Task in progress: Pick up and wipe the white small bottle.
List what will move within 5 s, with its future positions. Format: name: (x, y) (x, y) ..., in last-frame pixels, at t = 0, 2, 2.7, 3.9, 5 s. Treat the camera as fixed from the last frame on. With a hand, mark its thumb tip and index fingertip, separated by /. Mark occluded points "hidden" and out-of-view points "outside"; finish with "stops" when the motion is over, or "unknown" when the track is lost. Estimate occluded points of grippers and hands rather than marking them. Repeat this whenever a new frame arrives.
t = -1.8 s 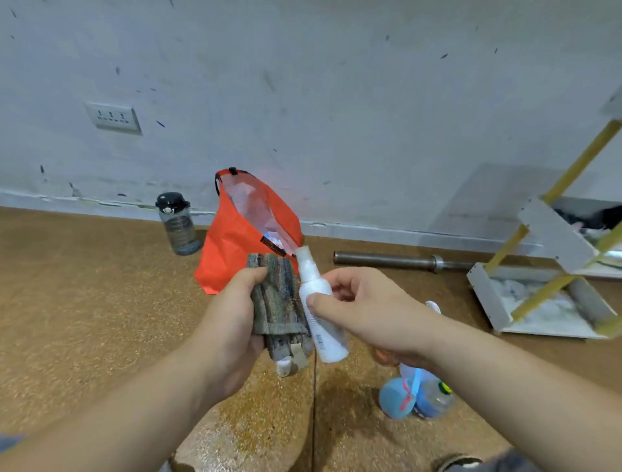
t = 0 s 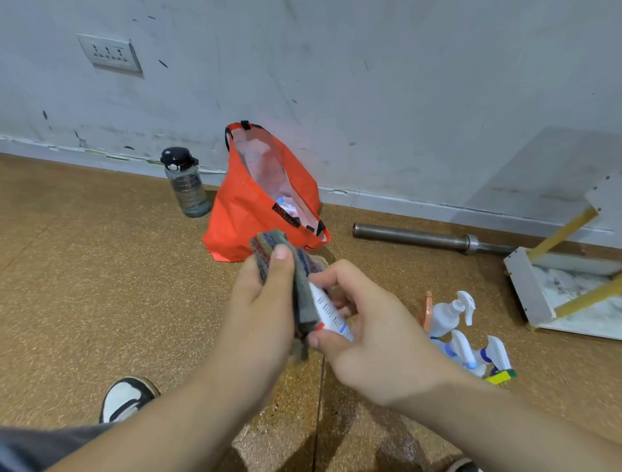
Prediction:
striped gray cloth: (296, 277) (328, 273) (325, 289) (323, 327) (314, 322)
small white spray bottle: (329, 313) (336, 305) (348, 260) (356, 285) (337, 307)
left hand: (289, 237)/(305, 253) (322, 243)/(330, 235) (334, 283)/(354, 255) (338, 278)/(346, 287) (348, 273)/(365, 288)
right hand: (315, 334)/(309, 293) (329, 317)/(332, 285) (347, 253)/(336, 265) (388, 232)/(392, 262) (355, 250)/(370, 277)

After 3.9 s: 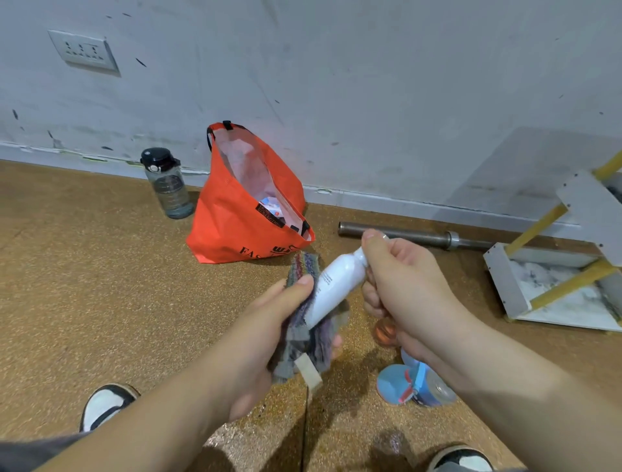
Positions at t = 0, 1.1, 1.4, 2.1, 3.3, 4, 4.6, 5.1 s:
striped gray cloth: (303, 326) (293, 321) (286, 328) (285, 331) (306, 338) (281, 334) (281, 290) (302, 285)
small white spray bottle: (335, 284) (316, 306) (307, 313) (314, 306) (337, 280) (323, 283) (322, 300) (339, 294)
left hand: (317, 278)/(327, 286) (325, 273)/(342, 287) (317, 270)/(350, 311) (322, 272)/(349, 286) (296, 287)/(336, 312) (282, 276)/(311, 305) (274, 251)/(291, 254) (315, 299)/(314, 303)
right hand: (365, 231)/(370, 261) (334, 249)/(349, 275) (325, 263)/(320, 272) (332, 253)/(339, 267) (355, 233)/(356, 248) (315, 302)/(320, 271) (316, 327)/(322, 299) (353, 308)/(343, 284)

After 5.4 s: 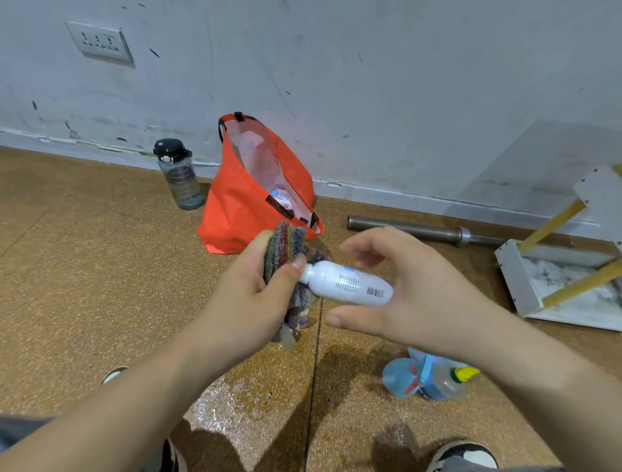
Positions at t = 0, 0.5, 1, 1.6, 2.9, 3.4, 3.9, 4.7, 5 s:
striped gray cloth: (290, 277) (289, 266) (300, 305) (323, 309) (303, 349) (308, 360) (354, 293) (394, 395) (421, 414)
small white spray bottle: (345, 283) (351, 295) (322, 300) (333, 335) (330, 290) (335, 300) (399, 331) (493, 376) (507, 417)
left hand: (298, 257)/(300, 261) (287, 232)/(297, 235) (322, 276)/(325, 271) (347, 302)/(350, 279) (290, 287)/(305, 306) (291, 296)/(282, 305) (371, 296)/(375, 267) (410, 329)/(411, 343) (437, 356)/(436, 368)
right hand: (329, 315)/(340, 259) (359, 317)/(358, 299) (325, 328)/(329, 312) (343, 274)/(350, 283) (379, 268)/(367, 269) (363, 255)/(360, 262) (362, 252)/(381, 278) (521, 339)/(542, 368) (531, 400)/(533, 414)

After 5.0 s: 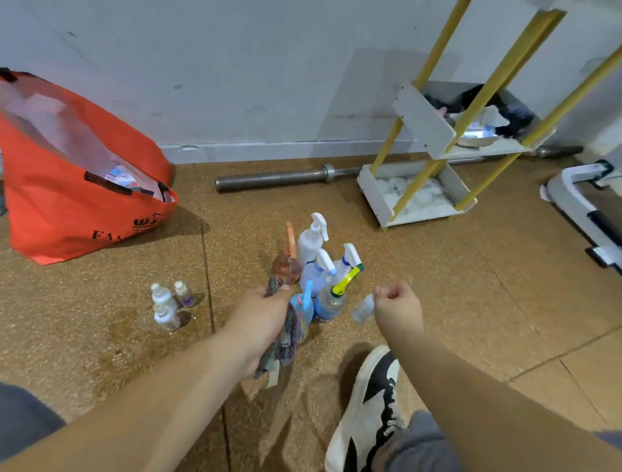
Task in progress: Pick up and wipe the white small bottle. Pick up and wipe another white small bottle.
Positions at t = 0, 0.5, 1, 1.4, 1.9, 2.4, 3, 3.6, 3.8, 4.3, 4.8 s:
striped gray cloth: (282, 336) (284, 326) (253, 340) (175, 374) (92, 378) (96, 383) (35, 302) (34, 225) (48, 211) (28, 244) (51, 255)
small white spray bottle: (365, 308) (358, 306) (346, 311) stops
small white spray bottle: (166, 316) (166, 316) (166, 316) (166, 316) (166, 316) (164, 314) (116, 250) (98, 276) (124, 267) (104, 259) (109, 249)
left hand: (287, 279)/(287, 291) (289, 286)/(289, 295) (266, 291)/(261, 297) (191, 318)/(194, 332) (95, 325)/(96, 339) (96, 338)/(105, 353) (30, 255)/(55, 269) outside/(68, 200) (47, 172)/(84, 193) outside/(53, 191) (23, 192)/(88, 196)
right hand: (380, 287)/(382, 297) (360, 304)/(362, 304) (336, 340)/(338, 347) (223, 373)/(240, 391) (163, 312)/(168, 304) (159, 309)/(155, 303) (95, 244)/(100, 238) (64, 251)/(59, 260) (89, 241)/(101, 249) (70, 242)/(44, 247) (85, 207)/(56, 204)

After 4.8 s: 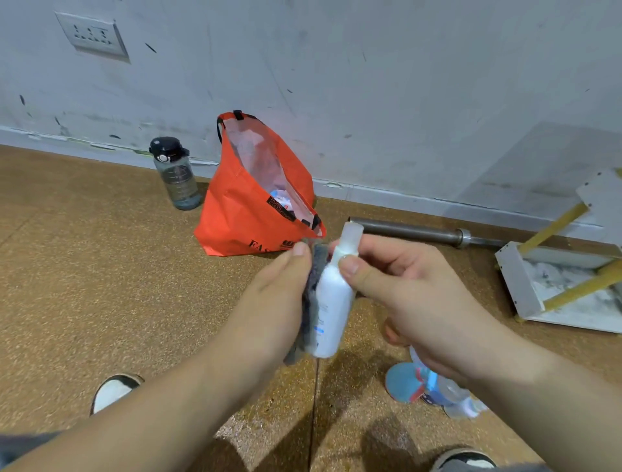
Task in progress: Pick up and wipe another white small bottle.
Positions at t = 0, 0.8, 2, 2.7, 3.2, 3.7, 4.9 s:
striped gray cloth: (309, 297) (315, 320) (336, 287) (326, 278) (321, 331) (315, 295) (328, 268)
small white spray bottle: (333, 297) (340, 286) (334, 319) (331, 313) (344, 290) (339, 303) (351, 270)
left hand: (307, 242)/(345, 255) (324, 260)/(345, 287) (322, 272)/(348, 260) (325, 252)/(346, 264) (317, 277)/(330, 299) (306, 263)/(326, 273) (331, 269)/(351, 257)
right hand: (344, 265)/(327, 258) (367, 252)/(349, 252) (366, 253)/(357, 260) (356, 254)/(349, 258) (380, 235)/(372, 238) (363, 240)/(364, 256) (357, 243)/(363, 253)

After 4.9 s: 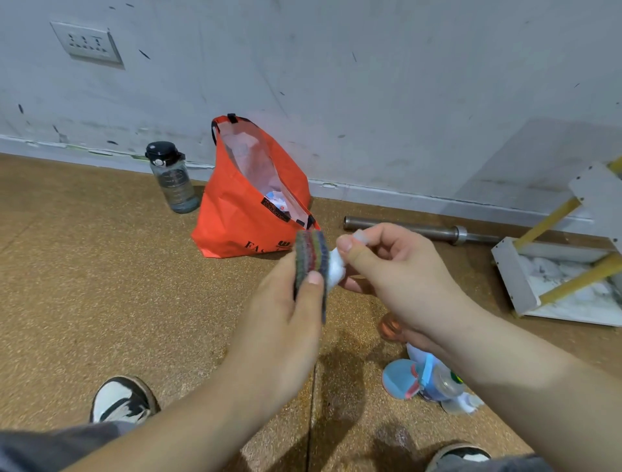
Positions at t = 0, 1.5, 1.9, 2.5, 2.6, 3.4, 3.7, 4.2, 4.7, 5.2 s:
striped gray cloth: (311, 265) (306, 327) (306, 339) (321, 262) (302, 320) (302, 313) (307, 315) (325, 268) (304, 330) (328, 261)
small white spray bottle: (336, 267) (329, 273) (335, 282) (347, 266) (338, 275) (330, 282) (335, 285) (346, 275) (326, 290) (351, 273)
left hand: (313, 265)/(334, 253) (303, 252)/(318, 272) (305, 278)/(314, 304) (320, 258)/(330, 262) (301, 261)/(324, 289) (312, 257)/(338, 278) (307, 258)/(343, 286) (332, 265)/(338, 276) (314, 280)/(339, 312) (332, 266)/(346, 270)
right hand: (340, 240)/(346, 249) (359, 235)/(350, 239) (353, 230)/(362, 250) (355, 231)/(365, 244) (358, 230)/(365, 239) (355, 237)/(343, 247) (349, 224)/(351, 257) (342, 233)/(353, 268) (355, 246)/(349, 254) (342, 245)/(353, 265)

